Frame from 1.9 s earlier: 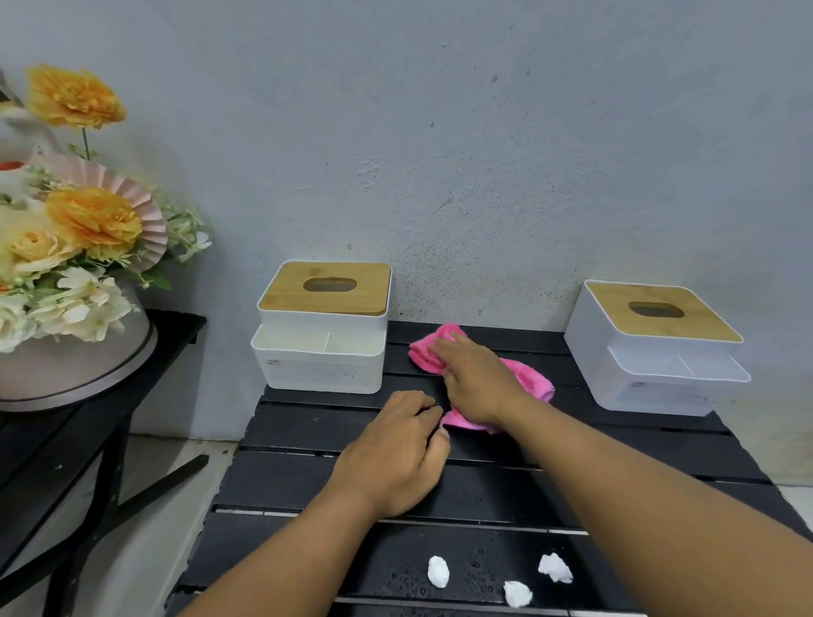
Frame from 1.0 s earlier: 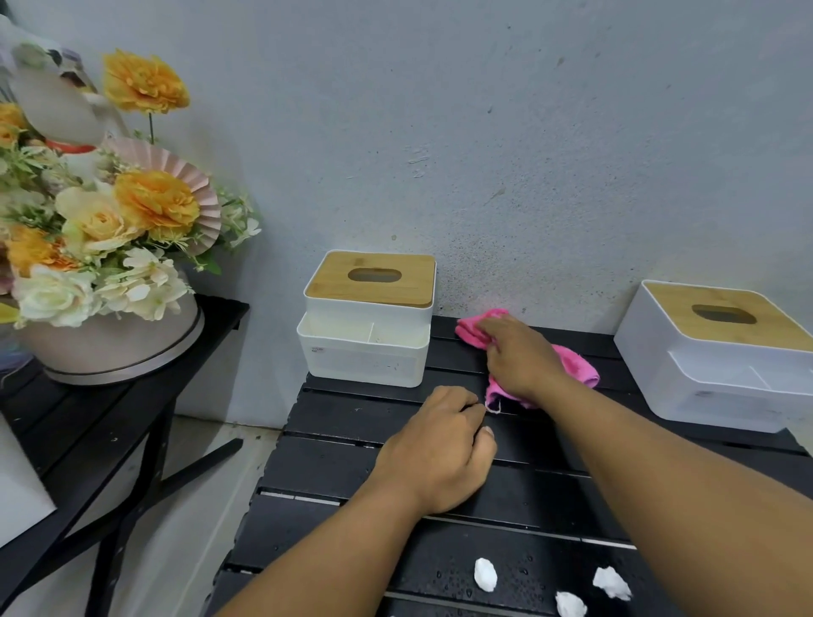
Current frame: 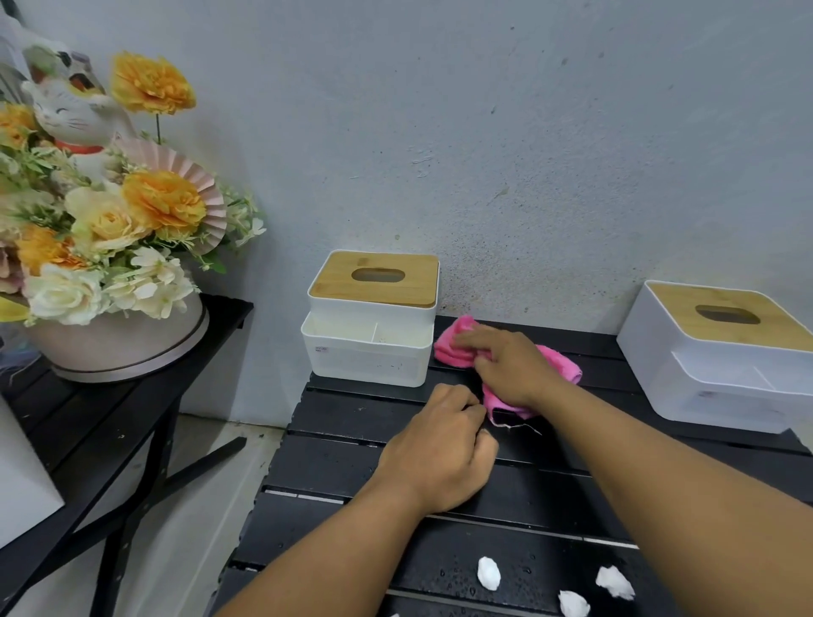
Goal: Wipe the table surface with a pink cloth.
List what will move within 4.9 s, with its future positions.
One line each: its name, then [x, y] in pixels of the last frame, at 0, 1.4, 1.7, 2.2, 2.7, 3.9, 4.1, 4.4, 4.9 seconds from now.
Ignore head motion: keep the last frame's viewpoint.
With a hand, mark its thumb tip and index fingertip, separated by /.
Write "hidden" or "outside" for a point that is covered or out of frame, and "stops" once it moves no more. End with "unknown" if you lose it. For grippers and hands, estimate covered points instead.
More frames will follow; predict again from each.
pink cloth: [506, 365] [592, 454] [656, 497] [683, 517] [678, 515] [611, 495] [500, 442] [442, 360] [414, 340]
white tissue box with wooden lid: [373, 317] [375, 314] [435, 302] [552, 321] [579, 329] [593, 328] stops
left hand: [485, 429]/[478, 436] [357, 343]/[344, 346] [424, 338]/[409, 343] [560, 358]/[545, 354] [595, 365]/[579, 363] [304, 398]/[316, 381] [305, 387]/[329, 384] [302, 384]/[329, 363] [299, 383]/[308, 355]
right hand: [482, 359]/[450, 345] [569, 443]/[531, 425] [627, 477]/[594, 466] [643, 483]/[605, 447] [642, 486]/[602, 445] [573, 470]/[535, 436] [470, 426]/[436, 408] [421, 344]/[394, 339] [392, 330]/[376, 316]

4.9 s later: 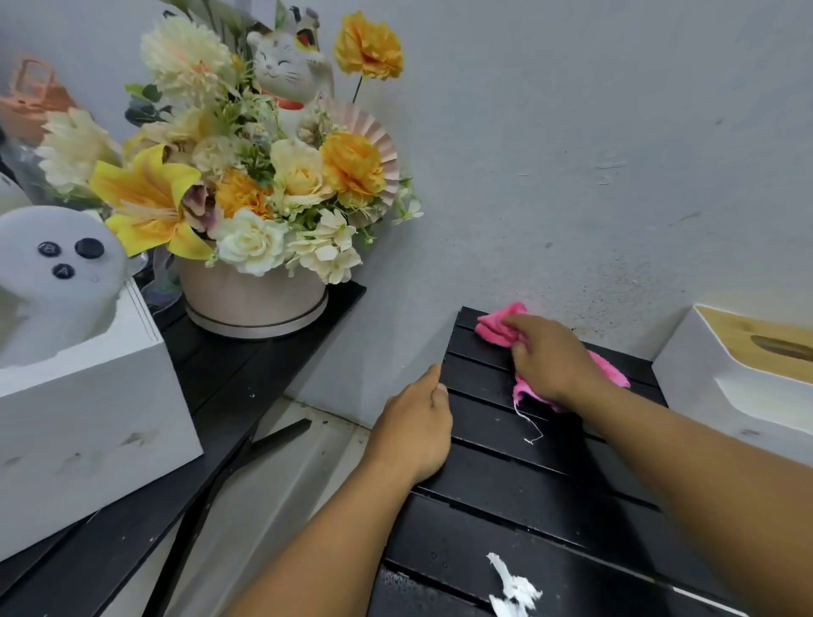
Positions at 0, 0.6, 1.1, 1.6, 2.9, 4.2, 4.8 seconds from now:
pink cloth: [546, 357] [530, 373] [520, 346] [513, 355] [551, 356] [588, 371] [546, 364]
left hand: [435, 378]/[439, 351] [443, 384]/[432, 350] [441, 384]/[436, 366] [441, 385]/[436, 361] [458, 381]/[447, 419] [436, 376]/[426, 414] [435, 377]/[425, 413]
right hand: [524, 342]/[504, 324] [505, 365]/[480, 344] [497, 330]/[473, 312] [492, 341]/[464, 326] [527, 340]/[503, 323] [563, 360]/[546, 339] [523, 356]/[502, 348]

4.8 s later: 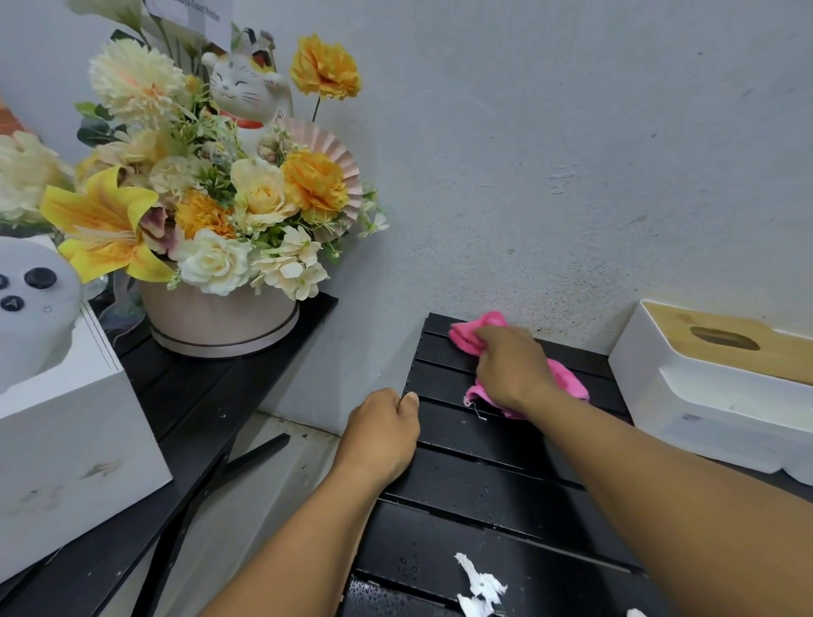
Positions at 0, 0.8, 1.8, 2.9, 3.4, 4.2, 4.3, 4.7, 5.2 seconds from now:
pink cloth: [514, 366] [553, 371] [550, 379] [524, 405] [531, 403] [546, 385] [527, 377] [535, 413] [497, 402]
right hand: [492, 360]/[473, 353] [526, 361]/[516, 344] [528, 367]/[513, 355] [497, 388]/[470, 381] [506, 383]/[478, 381] [520, 364]/[502, 355] [505, 357]/[486, 347] [511, 396]/[485, 381] [476, 387]/[451, 378]

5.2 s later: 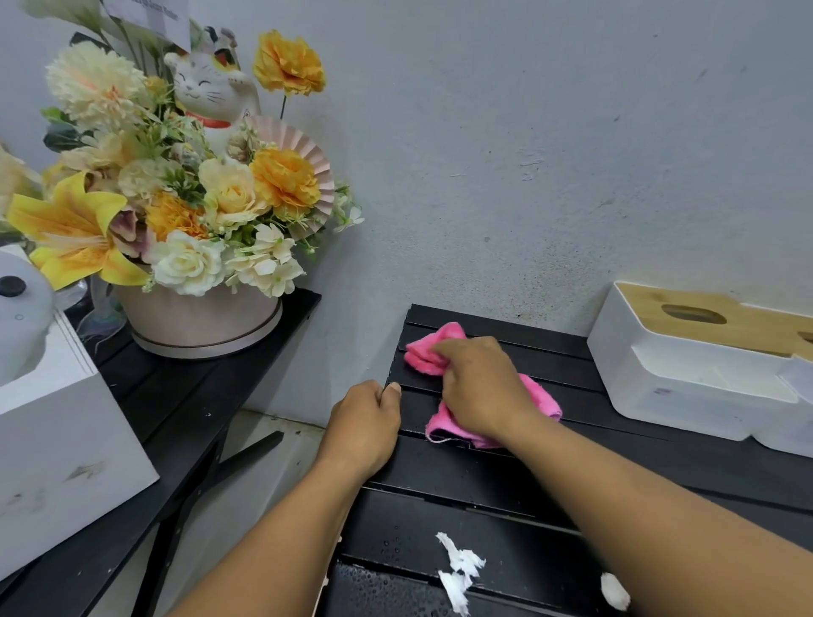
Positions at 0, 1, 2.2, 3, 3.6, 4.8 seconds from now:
pink cloth: [478, 387] [485, 390] [516, 412] [522, 407] [524, 408] [542, 414]
left hand: [390, 376]/[379, 413] [390, 375]/[379, 413] [390, 377]/[377, 414] [391, 376]/[380, 412] [388, 377]/[380, 415] [366, 440]/[359, 466]
right hand: [457, 373]/[433, 366] [463, 377]/[443, 381] [494, 401]/[469, 404] [500, 395]/[468, 385] [499, 391]/[475, 374] [517, 395]/[496, 393]

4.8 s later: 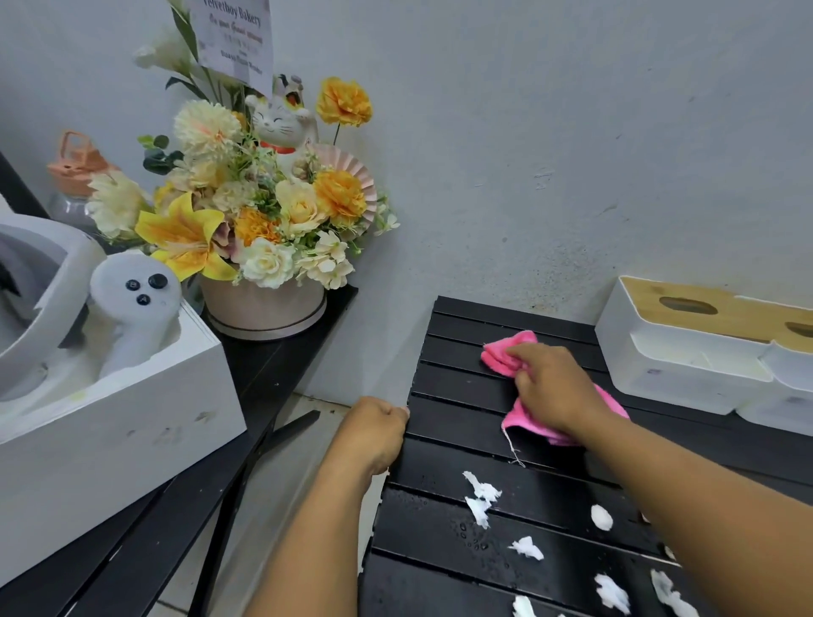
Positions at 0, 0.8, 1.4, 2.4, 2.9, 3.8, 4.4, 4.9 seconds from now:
pink cloth: [549, 388] [533, 481] [582, 599] outside outside outside outside outside
left hand: [403, 405]/[398, 425] [400, 426]/[400, 447] [409, 505]/[400, 480] [417, 558]/[405, 526] [420, 612]/[398, 564] outside/[402, 581] outside outside
right hand: [528, 372]/[510, 371] [502, 449]/[475, 447] [543, 560]/[505, 562] [573, 589]/[537, 572] outside outside outside outside

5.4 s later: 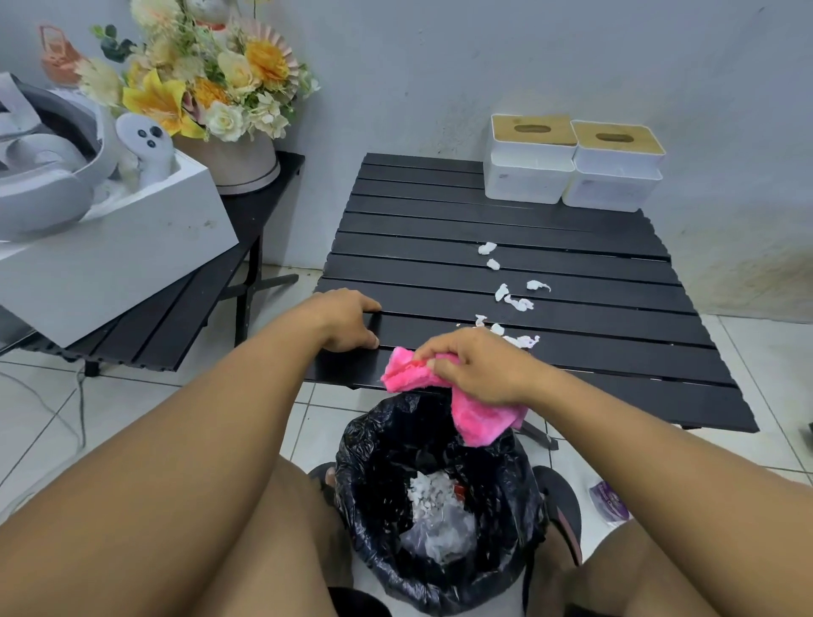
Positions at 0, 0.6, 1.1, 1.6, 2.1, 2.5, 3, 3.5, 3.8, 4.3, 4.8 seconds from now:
pink cloth: [457, 392] [525, 281] [539, 227] [519, 233] [507, 251] [501, 274] [512, 278] [506, 291] [509, 315] [502, 331] [489, 349]
white paper scrap: [486, 248] [486, 248] [486, 248] [486, 248] [493, 266] hidden hidden hidden hidden hidden hidden
left hand: [379, 340]/[380, 301] [412, 319]/[410, 285] [435, 282]/[425, 266] [440, 278]/[427, 262] [443, 280]/[428, 259] [443, 287]/[429, 266] [446, 290]/[432, 263] [444, 302]/[431, 265] [443, 305]/[433, 266] [440, 307]/[429, 269] [436, 314]/[428, 275]
right hand: [430, 360]/[410, 361] [507, 243]/[486, 245] [534, 194]/[526, 183] [517, 232]/[506, 208] [511, 254]/[481, 241] [516, 273]/[486, 259] [526, 273]/[496, 262] [536, 287]/[500, 287] [522, 312]/[505, 315] [489, 335]/[476, 297] [482, 345]/[465, 320]

